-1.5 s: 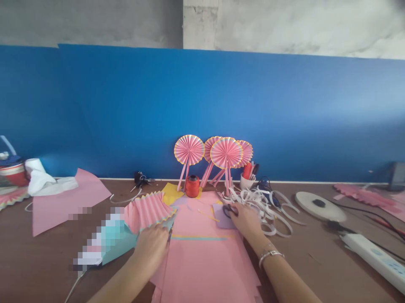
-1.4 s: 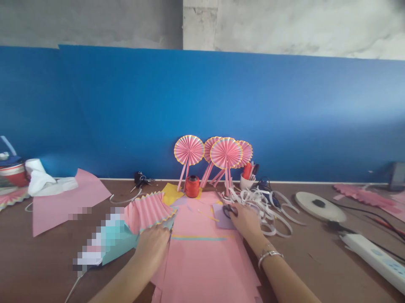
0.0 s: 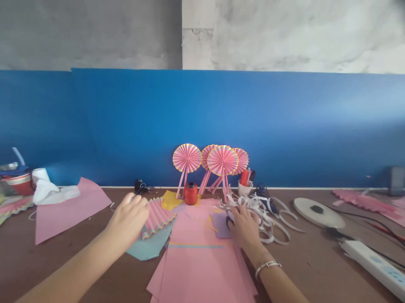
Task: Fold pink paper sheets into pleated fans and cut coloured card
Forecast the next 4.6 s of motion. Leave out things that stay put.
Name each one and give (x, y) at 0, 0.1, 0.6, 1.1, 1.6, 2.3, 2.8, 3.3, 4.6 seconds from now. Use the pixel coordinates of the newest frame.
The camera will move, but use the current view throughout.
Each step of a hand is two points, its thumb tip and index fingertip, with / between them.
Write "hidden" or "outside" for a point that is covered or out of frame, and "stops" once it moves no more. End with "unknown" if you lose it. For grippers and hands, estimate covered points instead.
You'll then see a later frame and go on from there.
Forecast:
black-handled scissors: (228, 217) (230, 217) (236, 214) (222, 216) (220, 218) (212, 227) (224, 252) (225, 253) (217, 229)
small light blue paper square: hidden hidden (192, 198) (206, 213) (191, 205) (186, 215) (188, 213) (189, 215) (193, 212)
right hand: (235, 219)/(230, 206) (235, 221)/(232, 213) (231, 215)/(230, 220) (217, 220)/(218, 211) (214, 221)/(215, 211) (206, 231)/(208, 223) (228, 264)/(226, 256) (230, 267)/(226, 257) (222, 236)/(216, 220)

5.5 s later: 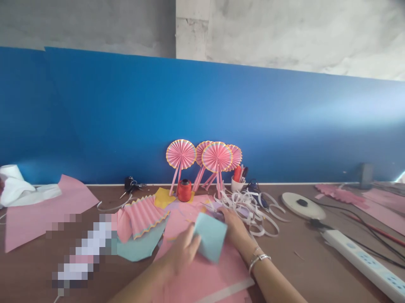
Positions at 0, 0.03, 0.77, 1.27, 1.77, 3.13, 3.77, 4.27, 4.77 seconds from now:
black-handled scissors: (217, 212) (217, 214) (213, 218) (206, 225) (207, 225) (206, 219) stops
small light blue paper square: (213, 244) (214, 246) (179, 201) (181, 202) (181, 203) (171, 205) stops
pink sheet with blue and yellow border: (204, 274) (204, 274) (194, 272) (194, 272) (194, 272) (194, 272) (215, 284) (218, 286) (218, 289)
right hand: (221, 223)/(218, 213) (221, 222)/(218, 213) (207, 218)/(207, 220) (198, 227)/(200, 227) (198, 228)/(199, 227) (208, 228)/(207, 218) (229, 220)/(216, 211) (229, 217)/(224, 216) (228, 214)/(222, 214)

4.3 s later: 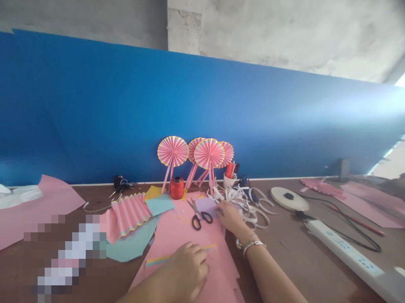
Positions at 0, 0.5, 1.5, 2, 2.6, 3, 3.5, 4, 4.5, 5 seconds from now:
pink sheet with blue and yellow border: (209, 280) (210, 283) (205, 282) (205, 282) (207, 283) (205, 282) (200, 283) (205, 277) (202, 271) (196, 271)
white tape backing strip: hidden hidden hidden hidden hidden hidden hidden (237, 285) (229, 272) (225, 279)
left hand: (206, 279)/(202, 279) (202, 280)/(197, 283) (197, 260)/(194, 270) (196, 261)/(198, 267) (195, 268)/(199, 269) (196, 261)/(201, 264) (192, 263)/(194, 243) (193, 265)/(201, 237) (190, 244)/(192, 214) (194, 228)/(194, 232)
right hand: (221, 213)/(216, 211) (220, 210)/(214, 210) (211, 246)/(202, 234) (211, 246)/(202, 236) (219, 239)/(207, 232) (215, 245)/(212, 243) (208, 227)/(205, 227) (205, 223)/(213, 234) (199, 216)/(198, 226) (199, 224)/(193, 227)

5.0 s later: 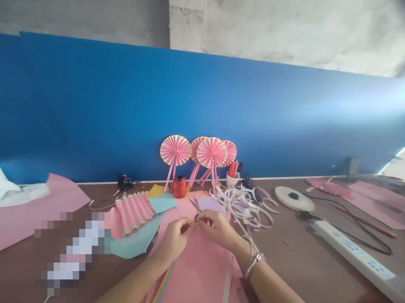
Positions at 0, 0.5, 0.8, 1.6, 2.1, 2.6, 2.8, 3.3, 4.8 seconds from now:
pink sheet with blue and yellow border: (199, 269) (195, 271) (194, 255) (192, 250) (201, 247) (201, 254) (200, 255) (201, 261) (200, 261)
white tape backing strip: (228, 278) (224, 278) (221, 255) (204, 236) (222, 242) (205, 221) (199, 214) (233, 238) (232, 237)
left hand: (196, 226)/(197, 231) (193, 226)/(192, 237) (183, 210)/(182, 220) (164, 204)/(162, 202) (166, 206)/(165, 201) (186, 215)/(186, 214) (187, 216)/(185, 224) (191, 223)/(193, 228) (188, 225)/(192, 229)
right hand: (202, 223)/(196, 226) (201, 225)/(198, 229) (221, 201)/(221, 211) (216, 209)/(213, 212) (206, 217)/(207, 221) (210, 226)/(208, 232) (206, 218)/(200, 216) (196, 219)/(193, 226) (196, 222)/(194, 231)

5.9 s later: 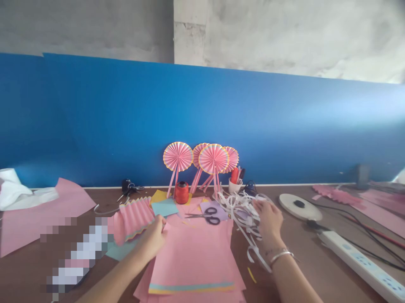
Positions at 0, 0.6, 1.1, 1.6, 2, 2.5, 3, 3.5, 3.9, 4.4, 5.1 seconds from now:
black-handled scissors: (206, 216) (204, 215) (215, 209) (189, 227) (191, 223) (191, 221) stops
small light blue paper square: (165, 208) (165, 205) (165, 203) (173, 200) (178, 202) (176, 205) stops
left hand: (163, 231)/(165, 225) (169, 217)/(171, 215) (157, 204)/(162, 203) (173, 200)/(173, 194) (177, 206)/(176, 197) (176, 206)/(176, 198) stops
right hand: (261, 204)/(259, 203) (221, 219)/(209, 211) (225, 216)/(219, 207) (196, 230)/(197, 227) (194, 228)/(196, 225) stops

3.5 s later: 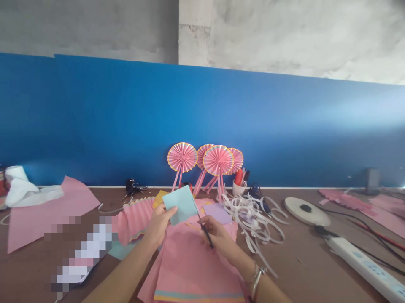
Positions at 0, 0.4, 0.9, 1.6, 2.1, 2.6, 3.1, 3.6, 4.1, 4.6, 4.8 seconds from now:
small light blue paper square: (180, 205) (180, 206) (179, 206) (179, 205) (179, 205) (180, 205) (184, 210) (185, 211) (187, 214) (188, 216) (178, 207)
left hand: (181, 206)/(179, 202) (180, 206)/(179, 202) (180, 206)/(178, 202) (180, 206)/(178, 201) (179, 206)/(178, 201) (179, 207)/(178, 202) (184, 210)/(183, 205) (185, 212)/(186, 207) (188, 215)/(188, 210) (188, 217)/(188, 211) (180, 209)/(179, 202)

